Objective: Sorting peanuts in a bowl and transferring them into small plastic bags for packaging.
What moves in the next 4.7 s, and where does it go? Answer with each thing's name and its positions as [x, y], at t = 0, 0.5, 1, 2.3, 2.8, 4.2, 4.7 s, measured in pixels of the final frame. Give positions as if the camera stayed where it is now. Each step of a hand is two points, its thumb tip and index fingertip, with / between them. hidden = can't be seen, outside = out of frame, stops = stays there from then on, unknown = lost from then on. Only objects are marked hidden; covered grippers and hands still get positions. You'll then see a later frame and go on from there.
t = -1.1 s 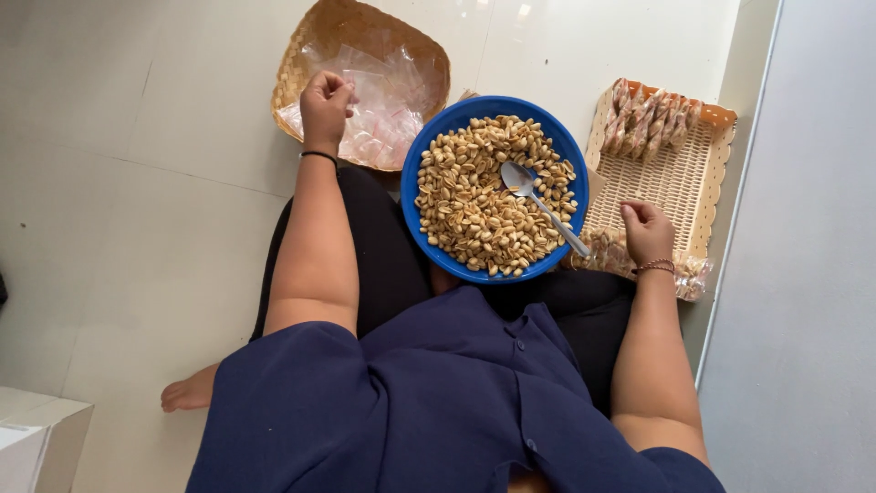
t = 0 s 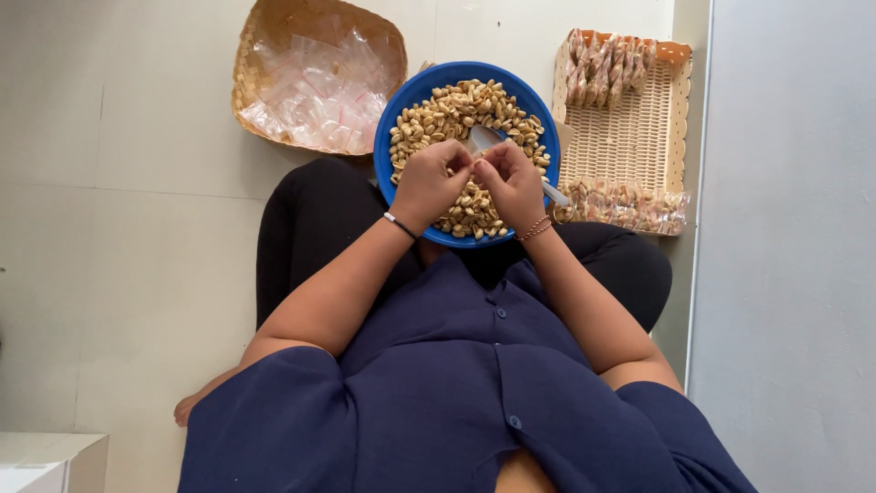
small clear plastic bag: [474, 166] [470, 168] [477, 180] [457, 155] [461, 156] [483, 155] [482, 156]
metal spoon: [513, 160] [513, 160] [513, 160] [536, 144] [551, 161] [550, 141] [542, 151]
left hand: [464, 170]/[468, 169] [462, 170]/[463, 157] [485, 192]/[495, 143] [488, 152]/[471, 155] [491, 154]/[472, 154] [487, 164]/[480, 149] [491, 157]/[481, 148]
right hand: [481, 162]/[483, 161] [481, 174]/[470, 175] [489, 174]/[484, 169] [598, 138]/[578, 134] [610, 138]/[578, 152] [596, 117]/[572, 133] [584, 137]/[565, 144]

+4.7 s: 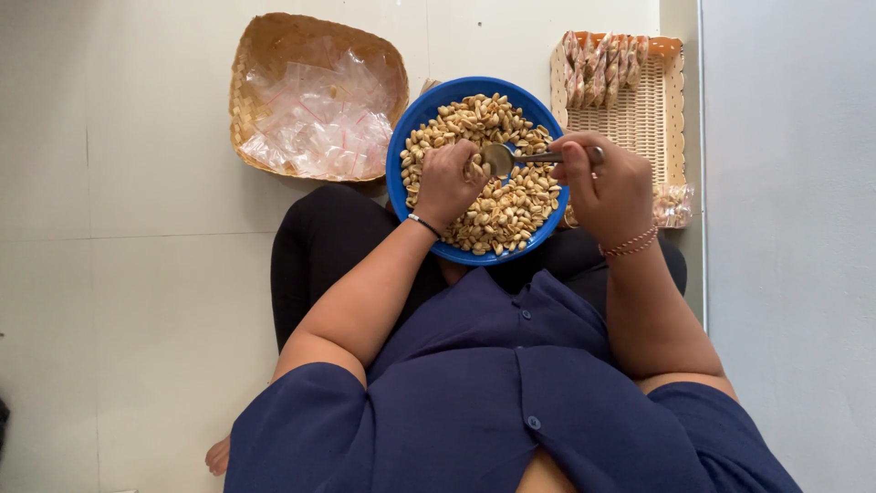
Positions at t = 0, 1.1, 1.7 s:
metal spoon: [534, 159] [539, 168] [506, 175]
right hand: [572, 143]/[555, 150] [581, 164]/[561, 166] [532, 181]/[525, 176]

